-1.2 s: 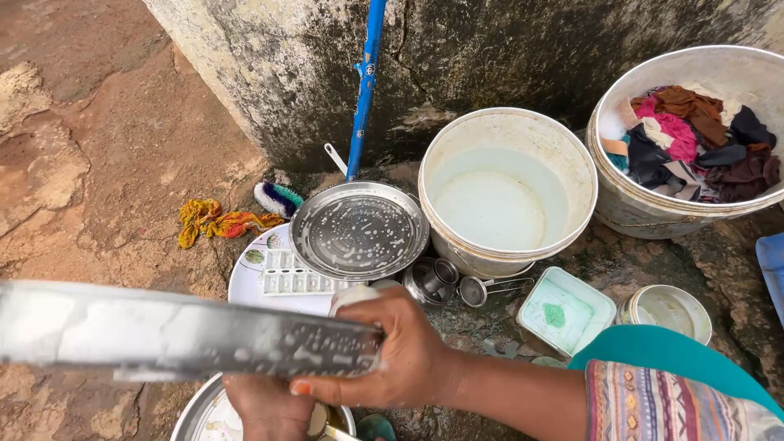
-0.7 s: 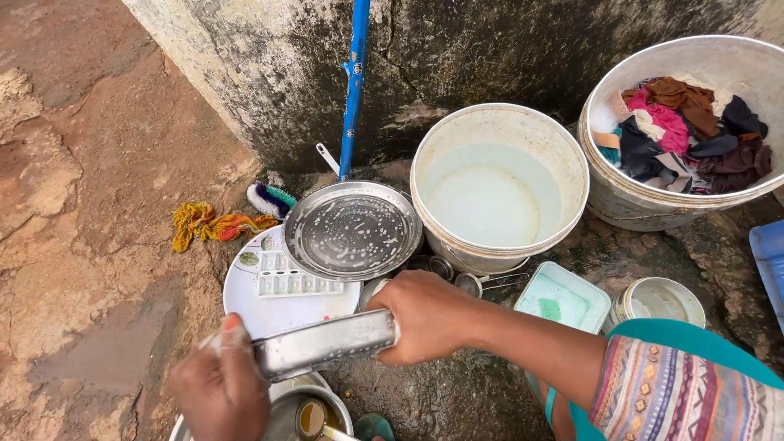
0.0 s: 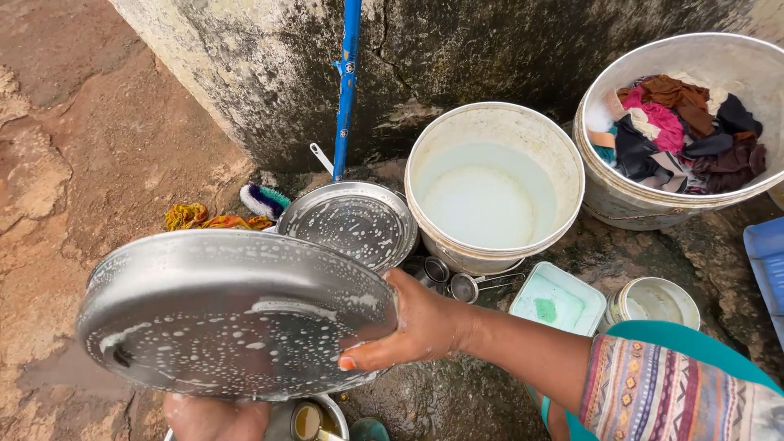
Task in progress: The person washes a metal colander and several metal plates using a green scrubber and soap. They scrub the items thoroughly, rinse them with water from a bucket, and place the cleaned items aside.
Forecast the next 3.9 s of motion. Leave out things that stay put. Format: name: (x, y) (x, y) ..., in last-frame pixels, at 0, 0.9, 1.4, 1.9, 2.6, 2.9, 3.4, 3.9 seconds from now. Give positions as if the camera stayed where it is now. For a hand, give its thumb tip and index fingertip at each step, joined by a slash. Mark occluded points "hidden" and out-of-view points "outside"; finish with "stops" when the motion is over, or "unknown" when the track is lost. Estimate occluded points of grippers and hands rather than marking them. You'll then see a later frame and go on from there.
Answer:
large round steel plate with deep rim: (239, 318) (371, 323) (286, 312) (264, 299) (275, 343) (286, 385) (305, 280) (324, 322)
soapy green scrubber: hidden (364, 306) (357, 331) (334, 335) (355, 350) (363, 356) (360, 359) (357, 361)
left hand: (179, 344)/(212, 308) (272, 337)/(275, 306) (202, 335)/(220, 316) (307, 400)/(325, 377) (359, 324)/(344, 344) (163, 331)/(188, 359) (295, 347)/(326, 320) unknown
right hand: (359, 358)/(354, 284) (345, 324)/(348, 253) (351, 368)/(335, 358) (286, 419)/(306, 415) (378, 394)/(390, 376) (385, 426)/(362, 401) (347, 371)/(328, 347) (342, 411)/(355, 391)

